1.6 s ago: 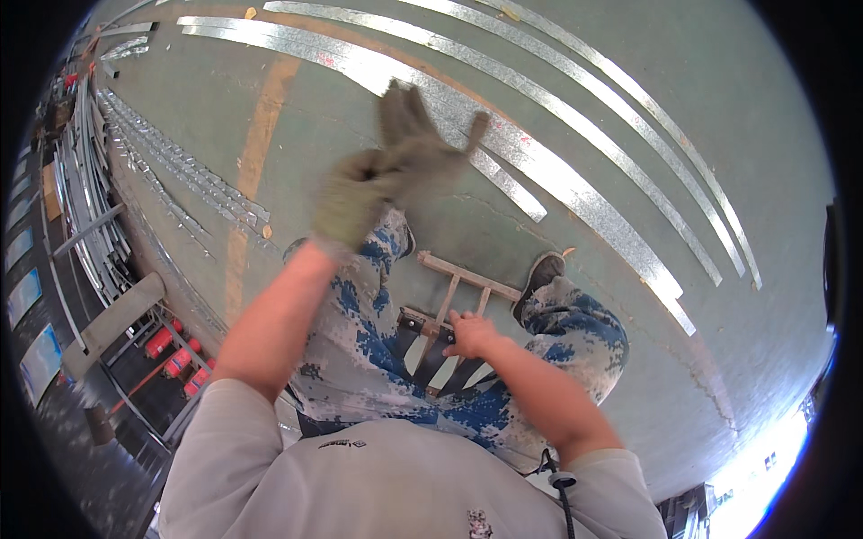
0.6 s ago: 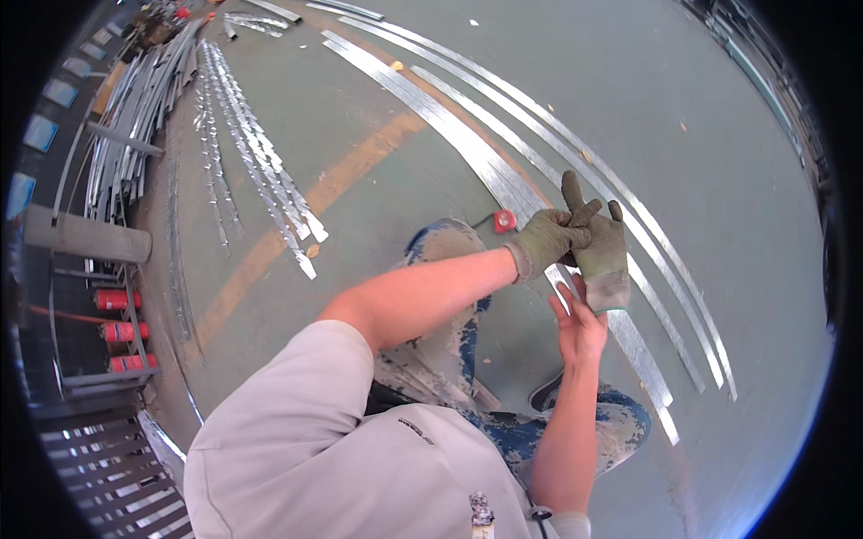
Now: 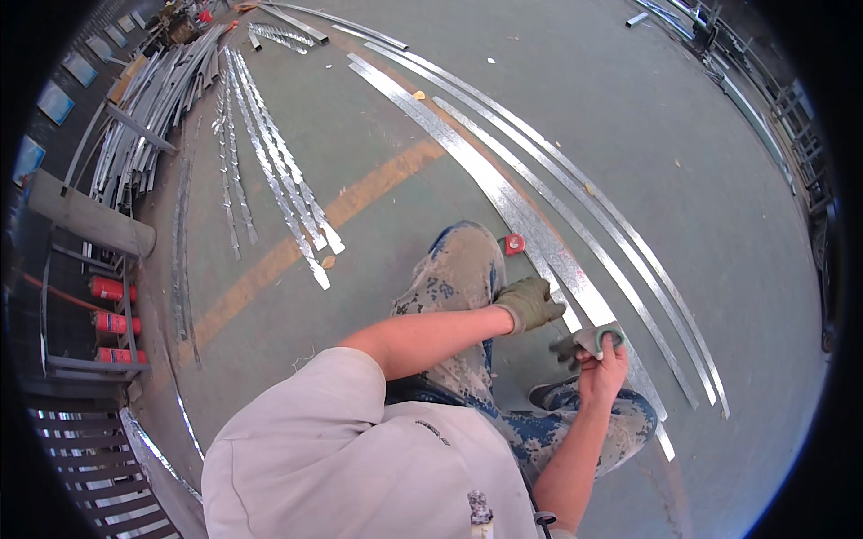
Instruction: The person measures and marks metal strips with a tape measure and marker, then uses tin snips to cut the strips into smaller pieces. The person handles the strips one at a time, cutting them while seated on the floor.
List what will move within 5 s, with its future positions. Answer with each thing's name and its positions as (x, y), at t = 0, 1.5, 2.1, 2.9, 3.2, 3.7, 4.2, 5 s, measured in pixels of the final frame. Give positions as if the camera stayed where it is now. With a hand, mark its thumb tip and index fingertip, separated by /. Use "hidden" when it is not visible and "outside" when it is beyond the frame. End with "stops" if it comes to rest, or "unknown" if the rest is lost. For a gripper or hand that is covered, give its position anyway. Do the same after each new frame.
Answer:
red tape measure: (512, 244) (512, 244) (512, 244) (512, 244) (512, 244) (512, 244) (512, 244) (481, 237)
left hand: (566, 313)/(548, 297) (548, 348)/(554, 337) (557, 357)/(566, 348) (565, 425)/(574, 414) (566, 427)/(573, 418) (515, 214)/(512, 202) (505, 266)/(514, 246) (425, 310)/(407, 292)
right hand: (606, 331)/(601, 329) (539, 358)/(540, 343) (554, 321)/(545, 303) (603, 319)/(590, 297) (594, 323)/(583, 308) (600, 337)/(590, 335) (554, 353)/(545, 358) (528, 358)/(521, 364)

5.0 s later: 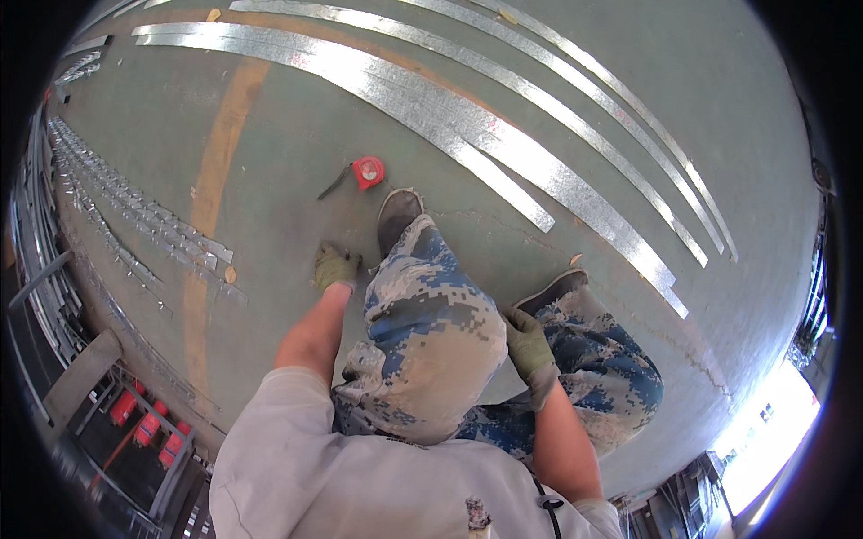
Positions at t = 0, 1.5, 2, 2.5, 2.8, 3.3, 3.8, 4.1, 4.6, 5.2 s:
steel pliers: hidden (513, 265) (596, 317) (587, 300) (590, 294) (597, 291) (678, 299) (662, 297) (648, 320) (644, 320)
short galvanized metal strip: (469, 156) (469, 156) (469, 156) (469, 156) (469, 156) (469, 156) (469, 156) (469, 156) (468, 172) (447, 157)
left hand: (358, 259)/(328, 247) (458, 262)/(456, 218) (562, 365)/(575, 357) (550, 349)/(564, 336) (551, 349)/(563, 334) (553, 352)/(564, 336) (515, 247)/(528, 206) (443, 159)/(457, 143) (442, 155)/(454, 144) (488, 202)/(498, 189)
right hand: (495, 318)/(490, 314) (559, 320)/(530, 302) (604, 304)/(592, 280) (574, 300)/(574, 273) (568, 299)/(571, 267) (578, 301)/(581, 270) (669, 313)/(666, 285) (663, 315)/(652, 288) (661, 323)/(644, 296) (658, 325)/(642, 301)

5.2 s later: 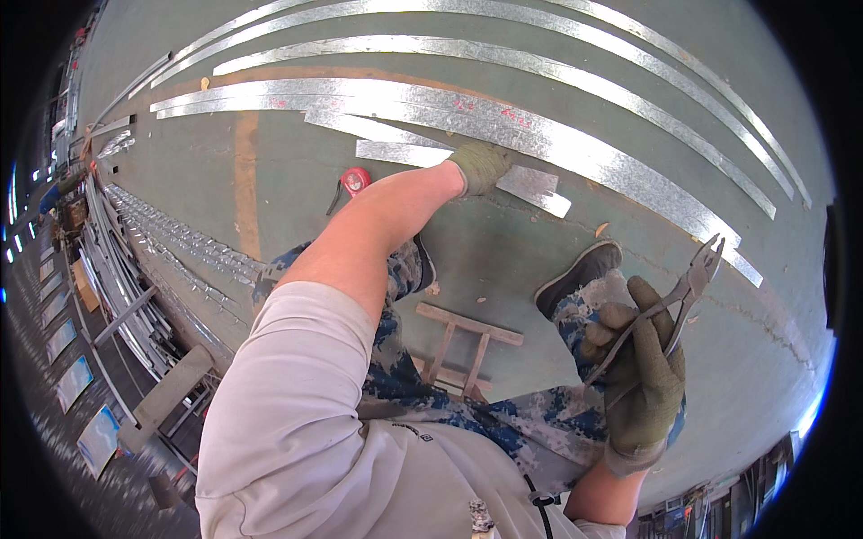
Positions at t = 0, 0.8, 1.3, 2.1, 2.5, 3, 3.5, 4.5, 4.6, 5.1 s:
steel pliers: (673, 302) (691, 325) (691, 365) (549, 363) (543, 356) (553, 345) (570, 357) (570, 353) (566, 359) (570, 387)
short galvanized metal strip: (431, 144) (536, 255) (446, 274) (338, 368) (334, 381) (330, 379) (323, 426) (385, 459) (389, 452) (404, 457)
left hand: (489, 179)/(499, 162) (549, 262)/(594, 216) (505, 386)/(544, 329) (430, 294)/(495, 248) (422, 300)/(485, 254) (431, 307)/(497, 265) (341, 334)/(482, 298) (339, 327)/(448, 296) (332, 315)/(438, 284) (334, 315)/(429, 287)
right hand: (651, 324)/(636, 286) (674, 312)/(669, 297) (666, 359)/(676, 319) (524, 380)/(524, 345) (513, 377)/(519, 346) (519, 370)/(527, 340) (534, 375)/(541, 344) (539, 377)/(549, 347) (532, 384)/(541, 354) (535, 408)/(537, 381)

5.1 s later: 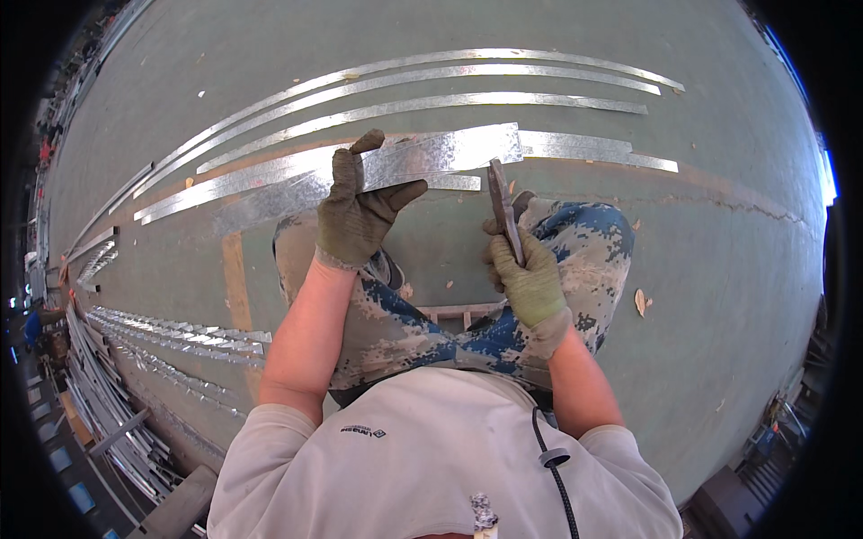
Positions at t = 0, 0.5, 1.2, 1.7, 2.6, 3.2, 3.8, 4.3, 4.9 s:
steel pliers: (506, 213) (505, 223) (500, 233) (506, 232) (448, 225) (443, 221) (443, 221) (442, 227) (432, 237)
short galvanized metal strip: (378, 164) (379, 168) (382, 166) (382, 164) (361, 174) (359, 177) (357, 179) (367, 173) (397, 171)
left hand: (332, 158)/(374, 136) (325, 159)/(370, 137) (323, 161)/(362, 137) (330, 156)/(371, 132) (358, 150)/(398, 133) (357, 150)/(400, 133) (362, 153)/(399, 135) stops
right hand: (492, 241)/(486, 232) (498, 252)/(484, 247) (497, 271)/(465, 270) (503, 266)/(473, 261) (444, 254)/(444, 239) (439, 252)/(441, 233) (436, 254)/(430, 242) (434, 258)/(422, 252) (434, 275)/(402, 276)

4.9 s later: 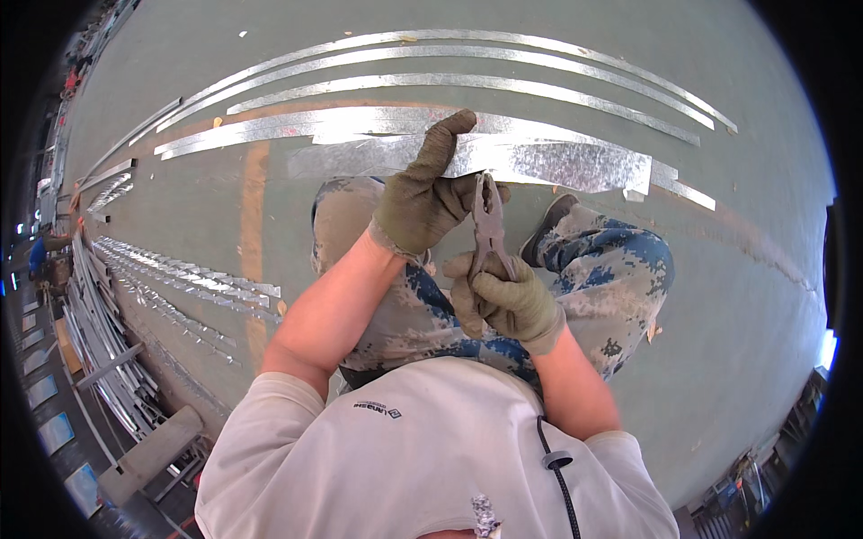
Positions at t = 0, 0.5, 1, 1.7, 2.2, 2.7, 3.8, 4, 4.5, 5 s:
steel pliers: (488, 233) (508, 226) (506, 216) (499, 192) (508, 174) (552, 185) (476, 204) (478, 205) (487, 205) (482, 225)
short galvanized metal strip: (465, 155) (443, 146) (430, 147) (400, 150) (412, 135) (443, 130) (451, 145) (451, 147) (458, 147) (474, 146)
left hand: (428, 133)/(468, 116) (436, 127)/(469, 109) (434, 127)/(465, 113) (449, 118)/(464, 110) (462, 113)/(472, 100) (400, 128)/(436, 105) (397, 122)/(461, 112) (401, 124)/(461, 113) (394, 127)/(452, 121) (392, 135)/(441, 118)
right hand: (484, 275)/(447, 267) (496, 256)/(487, 233) (490, 248)/(487, 231) (487, 220)/(493, 218) (502, 209)/(513, 199) (540, 214)/(547, 211) (467, 237)/(470, 218) (469, 235)/(472, 220) (477, 234)/(476, 233) (468, 254)/(455, 259)

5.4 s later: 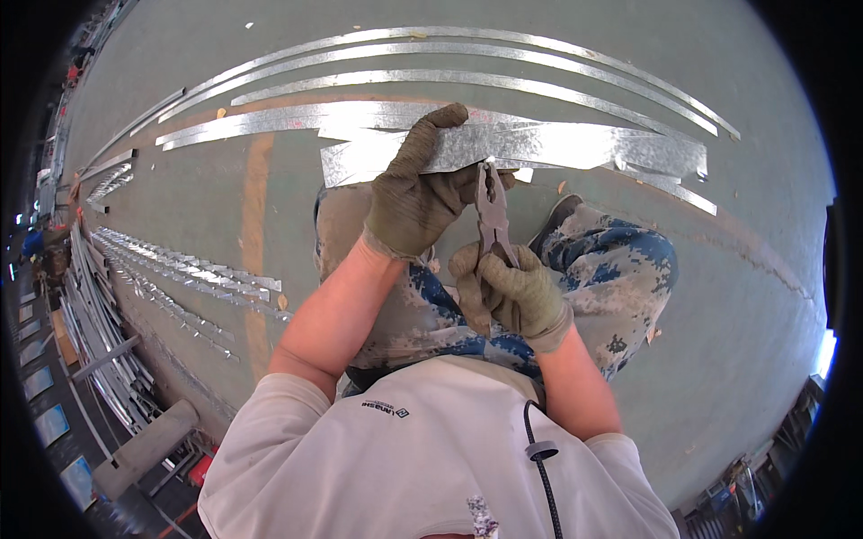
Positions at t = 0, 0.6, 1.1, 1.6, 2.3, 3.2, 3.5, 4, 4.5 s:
steel pliers: (492, 226) (508, 214) (506, 206) (505, 189) (554, 182) (540, 224) (482, 220) stops
short galvanized metal strip: (510, 144) (499, 134) (491, 133) (472, 140) (526, 130) (548, 121) (550, 117) (552, 125) (550, 126)
left hand: (414, 126)/(460, 113) (421, 120)/(463, 105) (424, 122)/(457, 111) (456, 125)/(474, 115) (455, 176)/(485, 116) (445, 133)/(474, 133) (447, 129)/(477, 129) (451, 128)/(482, 133) (455, 130)/(482, 135)
right hand: (492, 257)/(455, 261) (495, 239)/(486, 221) (484, 236)/(478, 230) (497, 215)/(502, 211) (544, 212)/(552, 204) (531, 246)/(536, 228) (481, 251)/(485, 230) (480, 247)/(483, 229) (482, 244)/(486, 225)

